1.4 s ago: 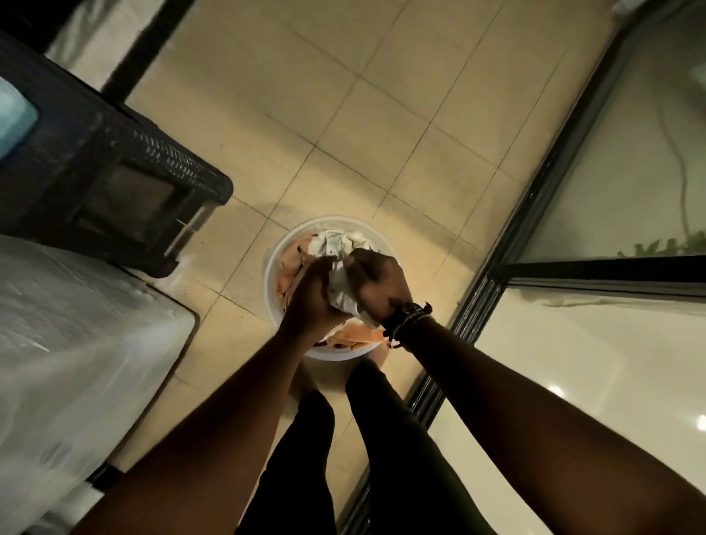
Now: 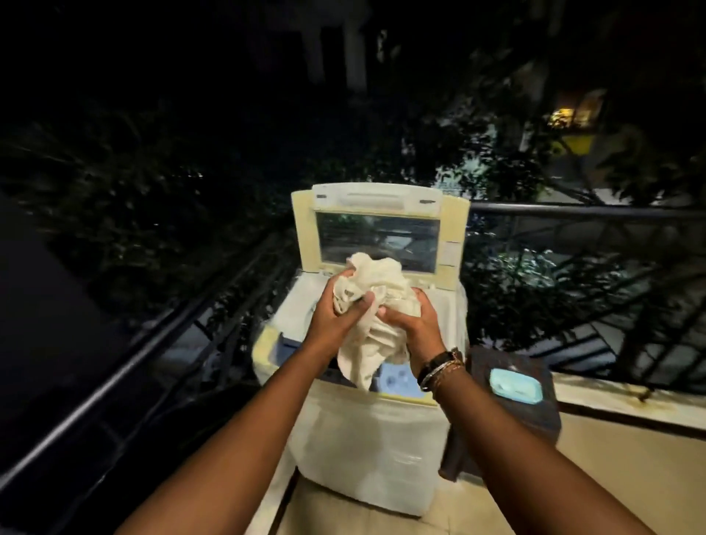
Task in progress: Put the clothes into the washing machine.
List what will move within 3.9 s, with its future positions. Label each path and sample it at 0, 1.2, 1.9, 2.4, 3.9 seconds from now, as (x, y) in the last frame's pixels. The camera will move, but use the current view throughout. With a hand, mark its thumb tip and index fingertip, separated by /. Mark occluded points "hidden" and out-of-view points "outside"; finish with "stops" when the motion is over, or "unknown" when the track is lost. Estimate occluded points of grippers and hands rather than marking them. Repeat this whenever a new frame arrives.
small white garment: (375, 309) (358, 356) (363, 354) stops
left hand: (375, 291)/(357, 273) (332, 315)/(329, 310) (378, 306)/(384, 297) (487, 388)/(504, 363) outside
right hand: (376, 313)/(391, 292) (351, 331)/(366, 318) (423, 317)/(438, 310) (508, 464)/(580, 480) outside

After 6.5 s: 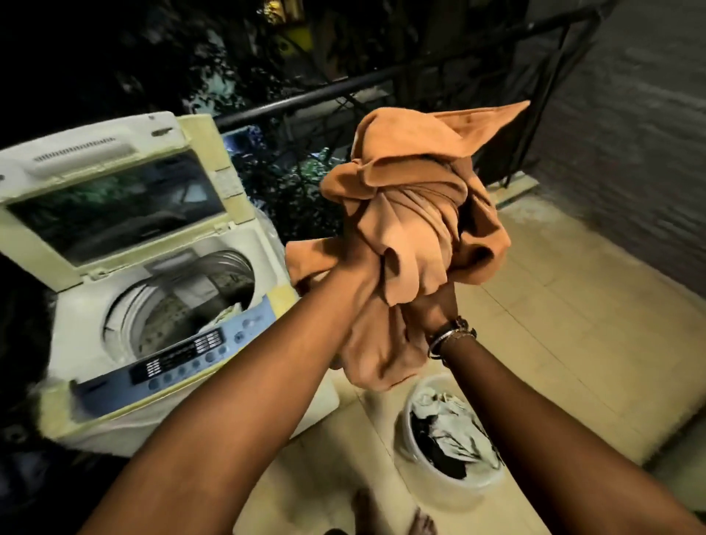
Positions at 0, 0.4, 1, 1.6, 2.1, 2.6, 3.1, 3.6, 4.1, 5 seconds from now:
orange garment: hidden hidden (129, 214) (155, 234) (128, 255) (154, 275) (181, 326) (197, 322) stops

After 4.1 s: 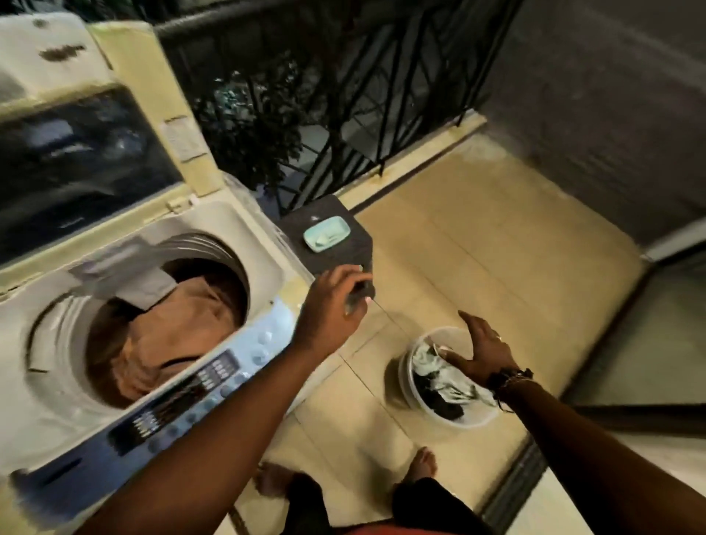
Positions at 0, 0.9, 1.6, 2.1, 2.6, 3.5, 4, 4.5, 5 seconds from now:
beige trousers: (447, 375) (450, 369) (478, 360) (553, 356) (629, 318) (437, 126) (122, 207) (127, 262) (151, 329)
left hand: (366, 300)/(368, 277) (439, 399)/(439, 361) (483, 379)/(476, 345) (553, 354)/(549, 338) (649, 294)/(674, 267) (272, 150)/(342, 134) outside (118, 315)/(50, 304) (119, 344)/(79, 319)
right hand: (439, 350)/(460, 313) (444, 393)/(452, 370) (479, 371)/(484, 364) (572, 363)/(566, 326) (642, 384)/(635, 323) (390, 288)/(393, 265) unknown

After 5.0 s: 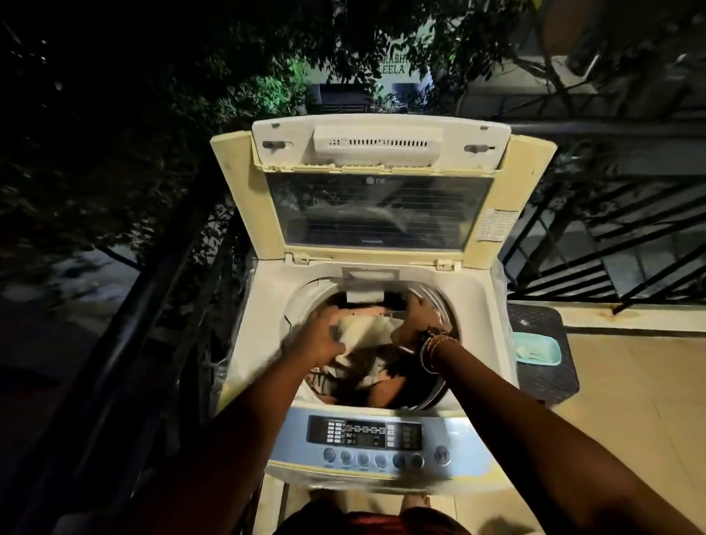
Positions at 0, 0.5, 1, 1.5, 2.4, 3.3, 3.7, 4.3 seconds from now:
black printed garment: outside outside outside outside outside outside (575, 460) (374, 320)
left hand: (349, 351)/(333, 309) (361, 351)/(351, 327) (642, 462)/(638, 424) outside outside outside/(690, 500) (525, 403)/(502, 336) (354, 333)/(363, 301)
right hand: (391, 333)/(406, 299) (412, 348)/(430, 327) (659, 530)/outside outside outside outside (569, 470)/(561, 406) (374, 331)/(386, 295)

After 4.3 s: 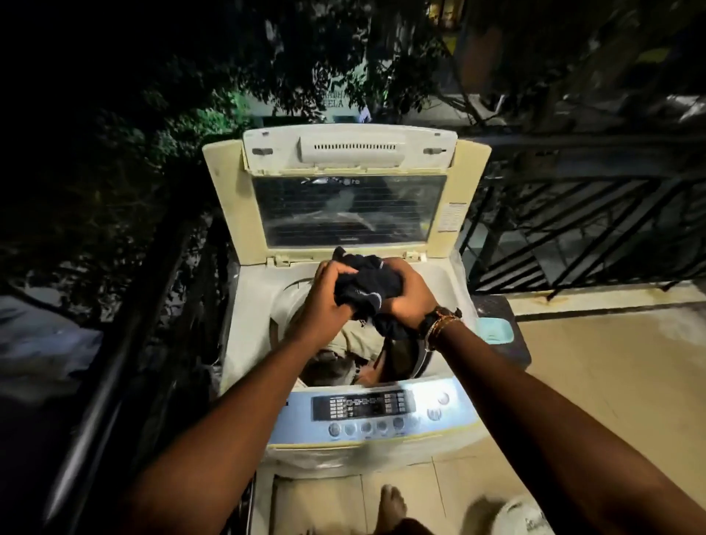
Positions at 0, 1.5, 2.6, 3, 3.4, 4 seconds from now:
black printed garment: (370, 289) (404, 355) hidden hidden hidden hidden
large pale patterned sheet: (532, 521) (532, 521) outside outside outside outside
left hand: (350, 308)/(356, 279) (505, 452)/(514, 382) outside outside outside outside
right hand: (368, 303)/(374, 273) outside/(637, 509) outside outside outside outside

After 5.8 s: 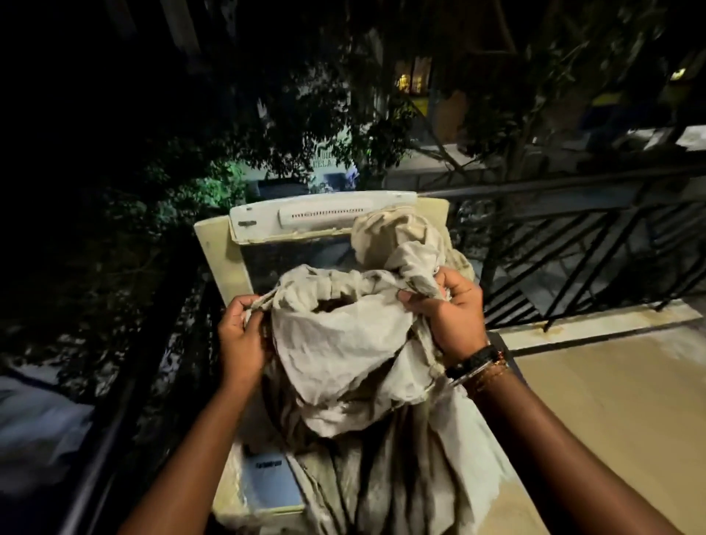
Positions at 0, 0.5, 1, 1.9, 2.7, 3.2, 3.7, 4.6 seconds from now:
large pale patterned sheet: (364, 353) (358, 347) (370, 400) (351, 360) (359, 405) (345, 398) (341, 383) (340, 394)
left hand: (261, 310)/(265, 304) (357, 374)/(322, 329) (270, 376)/(266, 386) (290, 389)/(244, 367) (325, 385)/(326, 392) (321, 352)/(301, 333) (316, 351)/(314, 353) (339, 438)/(337, 396)
right hand: (399, 299)/(439, 303) (339, 310)/(363, 299) (420, 407)/(441, 371) (372, 242)/(361, 238) (411, 487)/(428, 451) (372, 286)/(373, 288) (331, 413)/(344, 359) (350, 399)/(352, 375)

